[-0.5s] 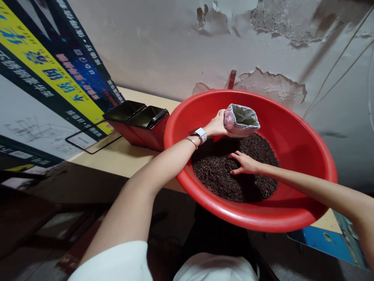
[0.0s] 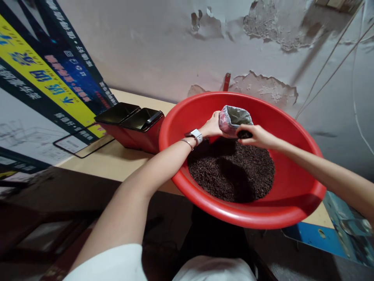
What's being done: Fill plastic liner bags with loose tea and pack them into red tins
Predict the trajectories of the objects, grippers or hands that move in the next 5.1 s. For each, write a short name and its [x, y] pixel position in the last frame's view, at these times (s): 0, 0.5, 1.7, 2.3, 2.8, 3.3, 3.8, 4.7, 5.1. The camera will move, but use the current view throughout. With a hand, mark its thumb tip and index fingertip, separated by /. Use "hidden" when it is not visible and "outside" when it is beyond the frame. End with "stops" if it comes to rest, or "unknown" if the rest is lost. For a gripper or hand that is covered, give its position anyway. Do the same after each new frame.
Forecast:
right hand: [238, 141]/[235, 136] [233, 111]/[235, 103] [238, 165]/[236, 161] [233, 111]/[235, 106] [250, 132]/[252, 131] [217, 170]/[220, 162] [231, 147]/[229, 141] [253, 130]/[257, 134] [227, 172]/[235, 167]

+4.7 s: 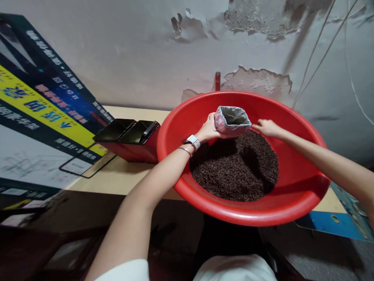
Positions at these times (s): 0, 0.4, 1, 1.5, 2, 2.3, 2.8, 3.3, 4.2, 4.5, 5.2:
right hand: [251, 125]/[256, 128] [231, 171]/[238, 165] [240, 155]/[238, 150] [225, 110]/[230, 102] [243, 133]/[248, 132] [232, 139]/[233, 136] [240, 163]/[235, 151] [248, 120]/[246, 113] [211, 172]/[204, 160] [204, 179]/[200, 164] [232, 157]/[225, 146]

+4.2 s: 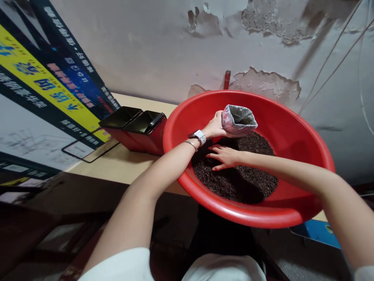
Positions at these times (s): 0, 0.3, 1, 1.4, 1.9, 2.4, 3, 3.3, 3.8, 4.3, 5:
right hand: [212, 169]/[206, 157] [204, 176]/[202, 161] [235, 157]/[229, 145] [233, 113]/[235, 103] [234, 154]/[234, 147] [230, 175]/[229, 165] [242, 131]/[240, 127] [232, 114]/[235, 106] [246, 144]/[251, 142] [238, 173]/[238, 168] [229, 109]/[233, 106]

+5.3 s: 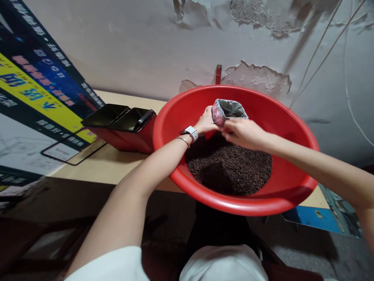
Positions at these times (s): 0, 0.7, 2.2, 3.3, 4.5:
red tin with plastic liner bag: [228, 115] [222, 113] [236, 122] [234, 120] [233, 121]
left hand: [225, 130]/[217, 109] [225, 122]/[210, 104] [231, 134]/[224, 111] [230, 134]/[223, 111] [229, 133]/[220, 112]
right hand: [223, 132]/[226, 132] [222, 174]/[219, 158] [254, 91]/[249, 104] [233, 127]/[236, 125] [218, 156]/[214, 156]

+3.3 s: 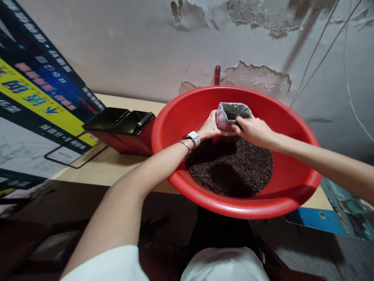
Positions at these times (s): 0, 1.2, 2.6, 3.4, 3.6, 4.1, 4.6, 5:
right hand: [231, 128]/[235, 126] [218, 157]/[214, 157] [228, 95]/[230, 104] [228, 162]/[226, 151] [224, 175]/[219, 160] [223, 176]/[224, 172] [230, 115]/[229, 115] [232, 94]/[233, 102]

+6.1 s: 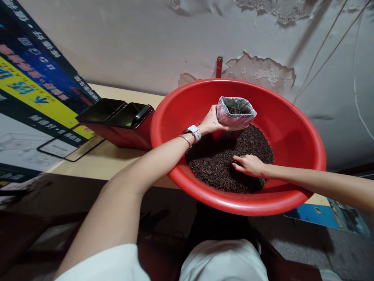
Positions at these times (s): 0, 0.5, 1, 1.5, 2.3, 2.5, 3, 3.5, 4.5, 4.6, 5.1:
right hand: [232, 164]/[234, 163] [228, 100]/[232, 98] [225, 147]/[226, 148] [225, 149]/[222, 148] [216, 182]/[208, 175] [213, 176]/[213, 173] [216, 139]/[219, 143] [225, 92]/[230, 103] [238, 158]/[245, 159] [236, 164]/[244, 165] [242, 187]/[244, 166]

